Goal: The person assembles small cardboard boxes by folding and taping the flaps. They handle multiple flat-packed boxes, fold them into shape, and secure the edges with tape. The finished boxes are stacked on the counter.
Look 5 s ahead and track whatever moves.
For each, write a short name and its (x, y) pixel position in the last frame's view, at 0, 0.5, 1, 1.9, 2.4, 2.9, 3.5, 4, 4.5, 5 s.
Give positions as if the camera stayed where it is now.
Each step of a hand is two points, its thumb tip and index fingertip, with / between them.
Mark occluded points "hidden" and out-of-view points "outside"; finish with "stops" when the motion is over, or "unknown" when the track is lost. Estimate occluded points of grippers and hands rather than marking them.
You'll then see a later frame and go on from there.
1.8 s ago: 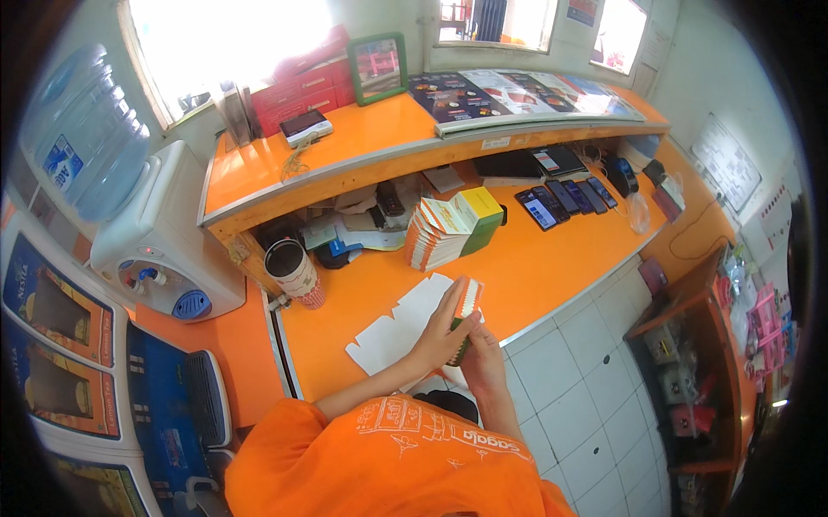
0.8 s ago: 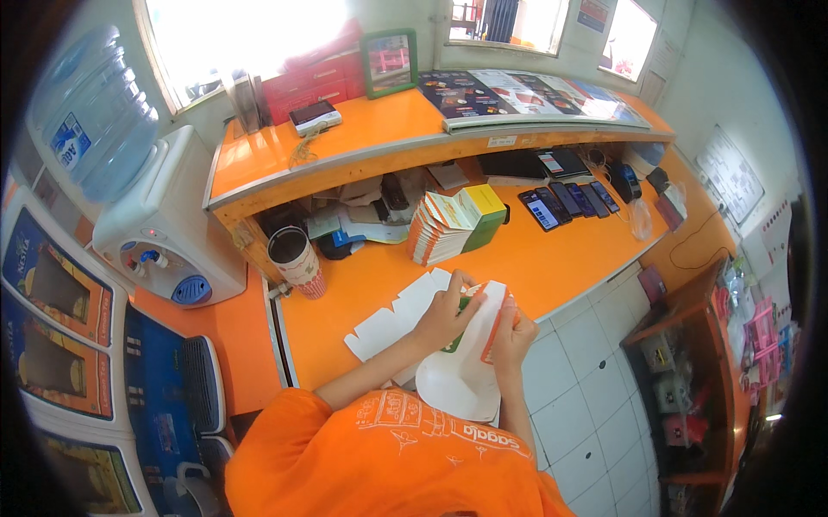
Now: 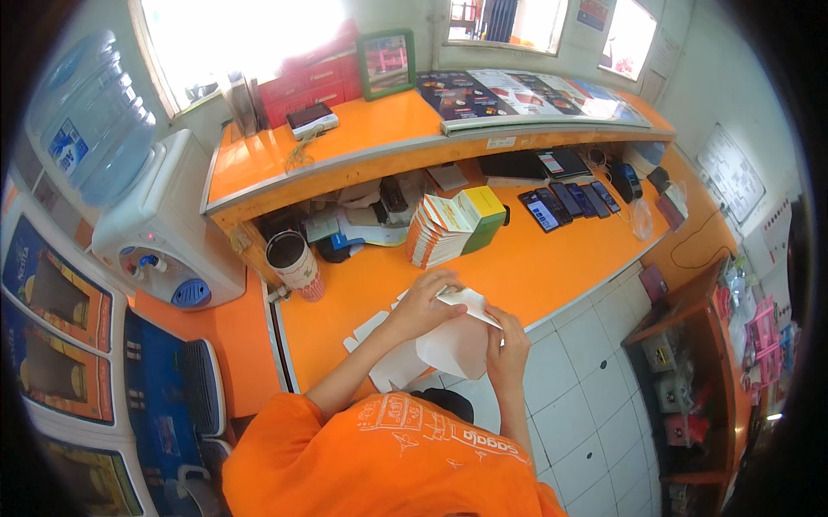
folded printed cardboard food box: (459, 333) (479, 332) (475, 311) (476, 304) (444, 313) (482, 279) (454, 226) (461, 214) stops
printed cardboard box blank: (392, 352) (392, 352) (392, 352) (392, 352) (392, 352) (392, 352) (392, 352) (392, 352) (392, 352) (413, 323)
left hand: (466, 308)/(459, 276) (455, 355)/(470, 276) (459, 338)/(453, 258) (469, 351)/(453, 256) (426, 254)/(431, 249) (459, 274)/(469, 268) (401, 248)/(421, 241) (407, 247)/(426, 227) (407, 372)/(412, 331) (417, 299)/(422, 267)
right hand: (493, 323)/(492, 310) (508, 313)/(504, 311) (540, 345)/(526, 292) (507, 322)/(514, 295) (483, 359)/(469, 329) (498, 285)/(501, 264) (464, 224)/(478, 193) (471, 249)/(493, 236) (445, 302)/(451, 285) (480, 281)/(487, 270)

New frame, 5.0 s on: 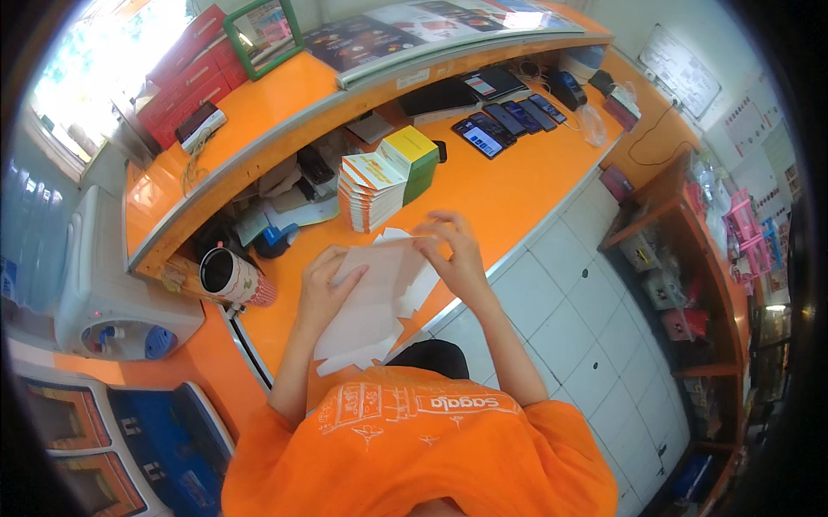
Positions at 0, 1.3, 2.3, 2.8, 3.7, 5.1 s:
printed cardboard box blank: (371, 297) (440, 281) (455, 264) (437, 283) (425, 275) (465, 254)
left hand: (363, 277)/(357, 241) (424, 274)/(423, 259) (427, 271)/(427, 255) (380, 234)/(364, 210) (439, 278)/(439, 264) (414, 283)/(417, 260)
right hand: (425, 239)/(430, 224) (443, 270)/(453, 251) (428, 285)/(430, 254) (491, 256)/(496, 248) (452, 277)/(453, 265) (448, 273)/(453, 268)

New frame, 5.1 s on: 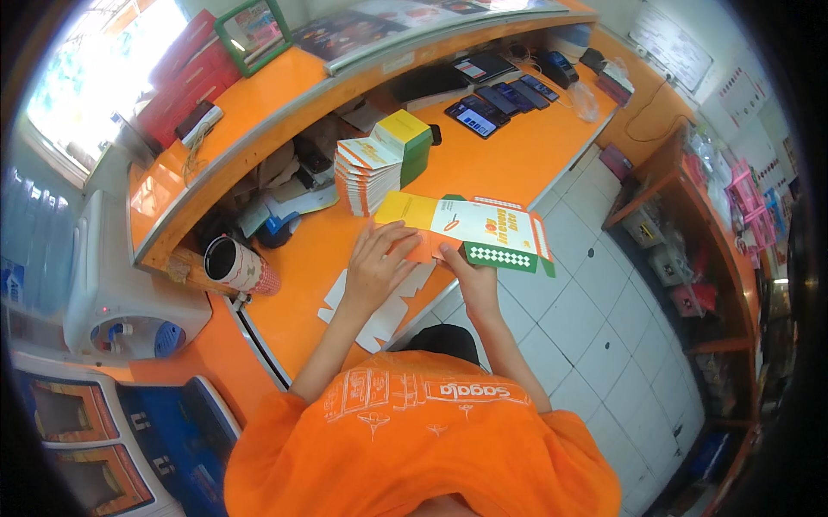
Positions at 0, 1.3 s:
printed cardboard box blank: (463, 230) (480, 236)
left hand: (412, 257)/(413, 233) (431, 239)/(432, 236)

